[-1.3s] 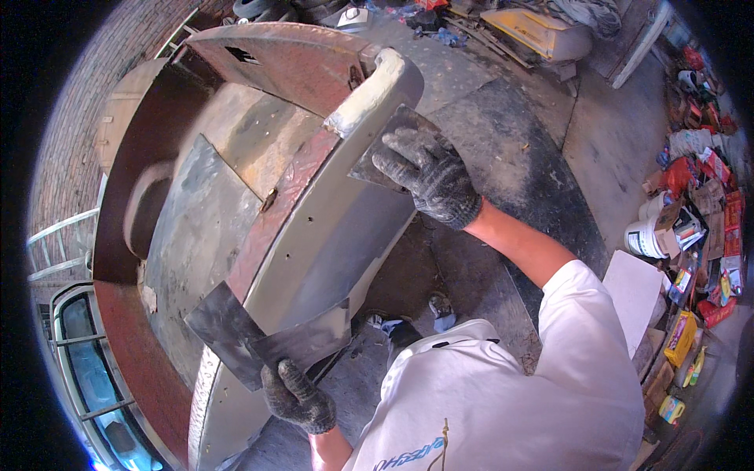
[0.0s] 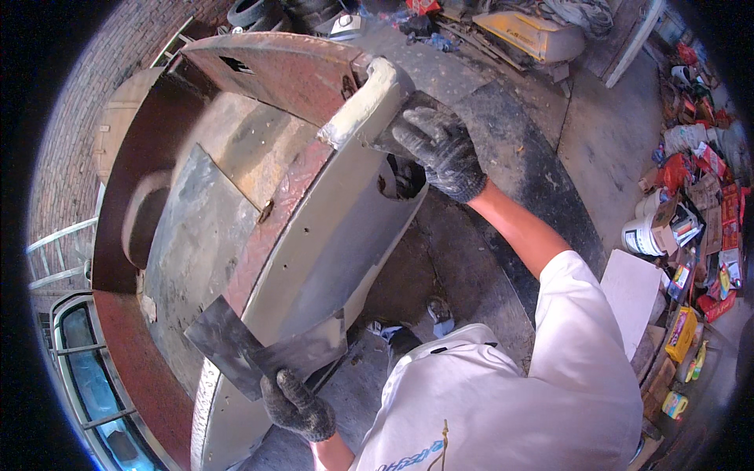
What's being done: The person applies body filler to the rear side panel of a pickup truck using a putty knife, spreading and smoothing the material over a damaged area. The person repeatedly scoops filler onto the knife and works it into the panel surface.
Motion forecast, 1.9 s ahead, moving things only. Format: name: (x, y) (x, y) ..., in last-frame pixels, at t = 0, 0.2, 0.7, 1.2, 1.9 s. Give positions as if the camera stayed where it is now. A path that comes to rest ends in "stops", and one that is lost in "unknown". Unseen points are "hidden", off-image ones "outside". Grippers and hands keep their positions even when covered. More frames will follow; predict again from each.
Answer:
flat metal filler spreader: (406, 122) (394, 110) stops

